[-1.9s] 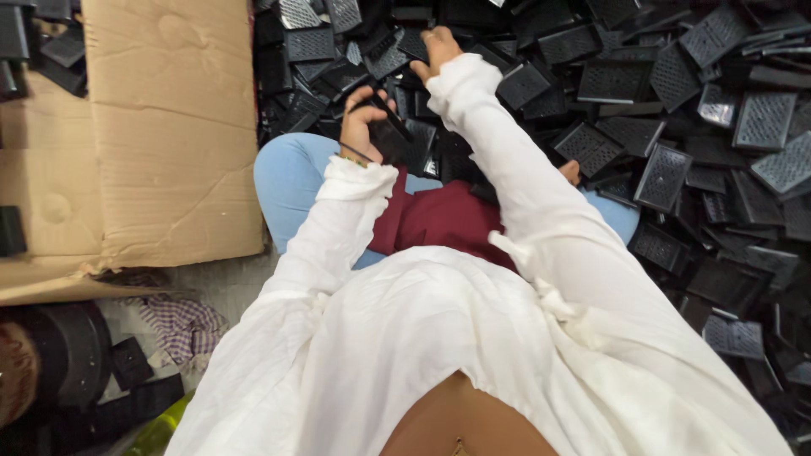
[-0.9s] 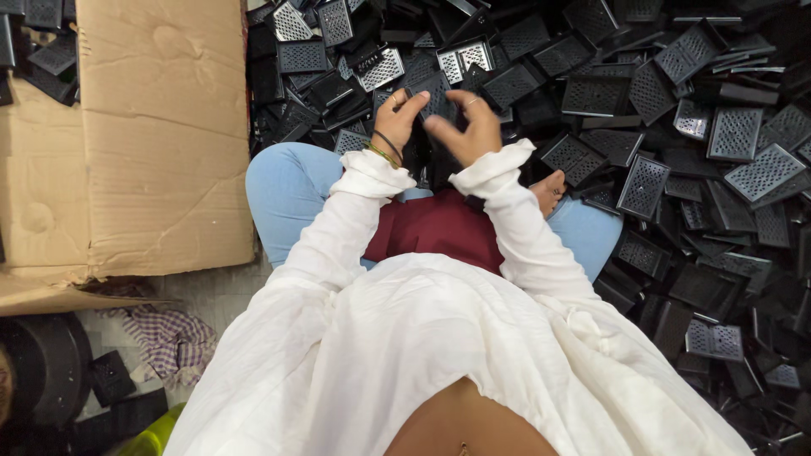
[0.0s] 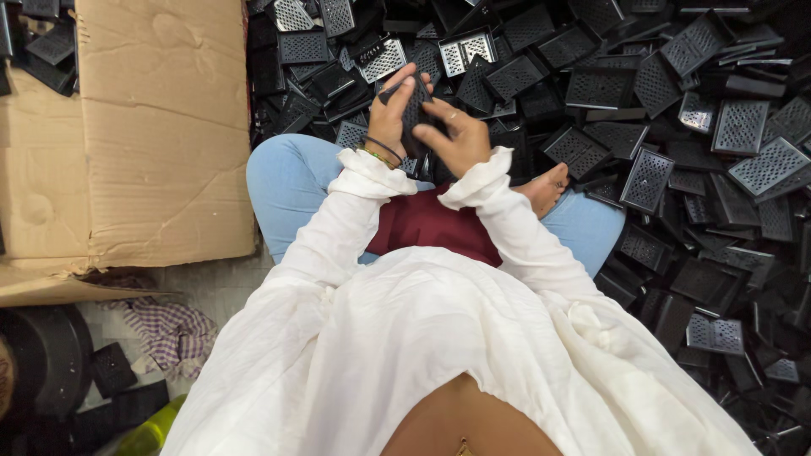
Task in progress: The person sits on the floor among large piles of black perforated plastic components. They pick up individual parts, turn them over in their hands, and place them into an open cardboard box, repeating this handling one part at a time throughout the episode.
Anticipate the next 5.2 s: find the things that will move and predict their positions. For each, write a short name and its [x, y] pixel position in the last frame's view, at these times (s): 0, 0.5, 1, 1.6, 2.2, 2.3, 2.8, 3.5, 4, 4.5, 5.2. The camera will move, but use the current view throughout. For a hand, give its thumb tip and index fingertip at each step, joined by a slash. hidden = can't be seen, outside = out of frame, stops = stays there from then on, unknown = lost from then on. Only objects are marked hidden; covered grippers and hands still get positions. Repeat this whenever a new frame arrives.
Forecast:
black plastic casing: [413, 124] [468, 18] hidden hidden hidden hidden hidden hidden hidden hidden hidden
black perforated plastic cover: [412, 104] [471, 8] hidden hidden hidden hidden hidden hidden hidden hidden hidden
black perforated plastic casing: [468, 53] [468, 53] [464, 55] [424, 81] [397, 94] [392, 98] [416, 105] [416, 121] hidden hidden hidden
black perforated plastic cover: hidden hidden [480, 88] [477, 82] [413, 99] [422, 94] [420, 102] [415, 117] hidden hidden hidden
black perforated plastic case: hidden hidden hidden hidden hidden hidden hidden hidden hidden [497, 92] [436, 109]
left hand: [409, 80]/[413, 62] [375, 79]/[397, 82] [453, 49]/[432, 27] [412, 44]/[408, 38] [364, 66]/[392, 47] [355, 64]/[390, 50] [382, 73]/[415, 65] [408, 106]/[421, 108] [396, 51]/[390, 44] [442, 90]/[431, 78] [413, 82]/[425, 90]
right hand: [421, 131]/[430, 100] [474, 41]/[475, 30] [482, 96]/[492, 65] [501, 94]/[508, 56] [414, 119]/[423, 106] [418, 121]/[429, 102] [410, 135]/[421, 101] [441, 130]/[434, 127] [483, 20]/outside [476, 106]/[500, 89] [442, 113]/[451, 89]

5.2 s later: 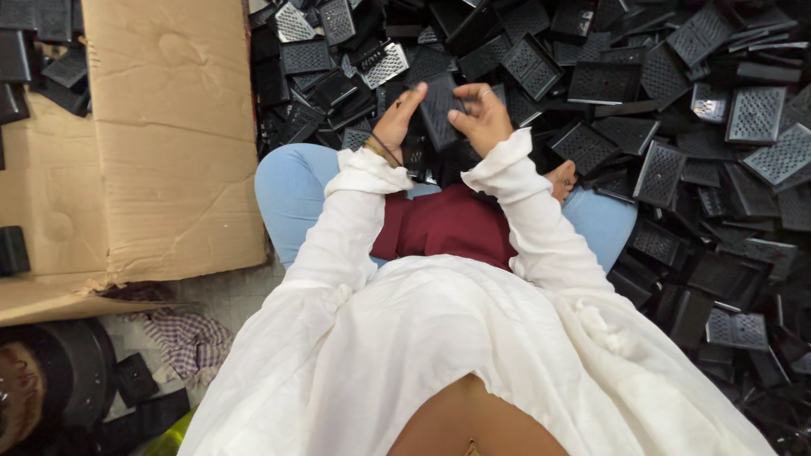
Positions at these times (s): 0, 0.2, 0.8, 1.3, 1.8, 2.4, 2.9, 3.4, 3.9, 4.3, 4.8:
black perforated plastic case: [440, 111] [446, 105] [426, 110] [424, 98] [410, 130] [417, 158] hidden hidden hidden hidden hidden
black perforated plastic casing: [531, 67] [531, 67] [531, 67] [531, 67] [531, 67] [531, 67] [527, 69] [358, 117] [408, 158] [424, 139] [429, 121]
black perforated plastic cover: hidden hidden hidden hidden hidden hidden hidden [423, 56] [453, 92] [446, 98] [428, 116]
left hand: [416, 85]/[429, 92] [427, 72]/[441, 78] [383, 76]/[426, 70] [429, 82]/[425, 55] [402, 104]/[410, 83] [394, 114]/[403, 123] [403, 100]/[406, 99] [352, 104]/[340, 81] [404, 107]/[415, 113] [413, 83]/[428, 92] [389, 79]/[428, 78]
right hand: [446, 115]/[454, 90] [440, 125]/[467, 93] [422, 139]/[434, 102] [423, 133]/[434, 94] [439, 132]/[433, 121] [442, 138]/[436, 129] [516, 91]/[526, 81] [405, 84]/[417, 45] [450, 89]/[454, 77] [442, 132]/[460, 88] [424, 145]/[438, 111]

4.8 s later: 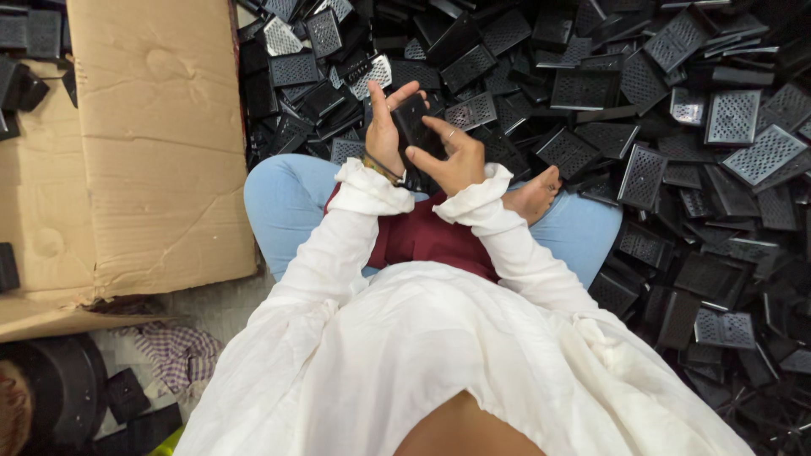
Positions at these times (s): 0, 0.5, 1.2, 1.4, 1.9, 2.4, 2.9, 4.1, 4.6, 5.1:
black plastic casing: hidden hidden [491, 76] [483, 66] [367, 120] [360, 166] [415, 141] hidden hidden hidden
black perforated plastic cover: hidden hidden hidden [470, 103] [408, 123] [413, 155] [433, 117] hidden hidden hidden
black plastic casing: hidden hidden hidden hidden hidden hidden hidden hidden [547, 53] [378, 144]
left hand: [376, 89]/[415, 87] [402, 112]/[408, 87] [372, 110]/[367, 102] [397, 119]/[392, 110] [335, 89]/[354, 65] [378, 126]/[380, 123] [403, 91]/[416, 95] [370, 119]/[377, 117] [401, 119]/[407, 119] [368, 118]/[364, 107]
right hand: [413, 152]/[425, 120] [432, 149]/[426, 137] [482, 132]/[483, 119] [485, 128]/[489, 110] [405, 124]/[406, 131] [420, 139]/[418, 127] [420, 150]/[436, 115] outside [512, 102]/[519, 86] [474, 98]/[502, 67]

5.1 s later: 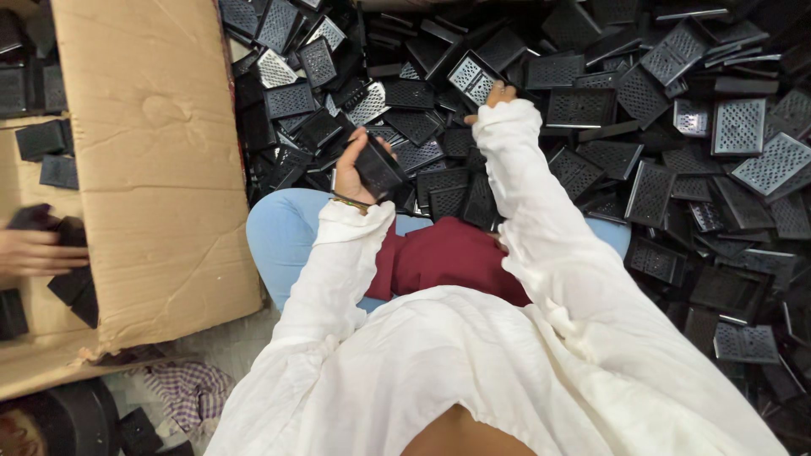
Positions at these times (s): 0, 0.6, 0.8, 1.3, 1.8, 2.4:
black plastic casing: [378, 166] [433, 193] [435, 171] [431, 157] [427, 164] hidden
black perforated plastic cover: [474, 80] [455, 160] [445, 140] [432, 153] [427, 162] hidden
left hand: [366, 141]/[361, 130] [439, 142]/[447, 147] [430, 126]/[440, 128] [391, 111]/[432, 108] [405, 126]/[425, 113] [392, 110]/[384, 96]
right hand: [471, 113]/[498, 82] [464, 159]/[478, 136] [442, 174]/[467, 138] [434, 182]/[446, 150] [452, 175]/[447, 153] [464, 0]/[468, 6]

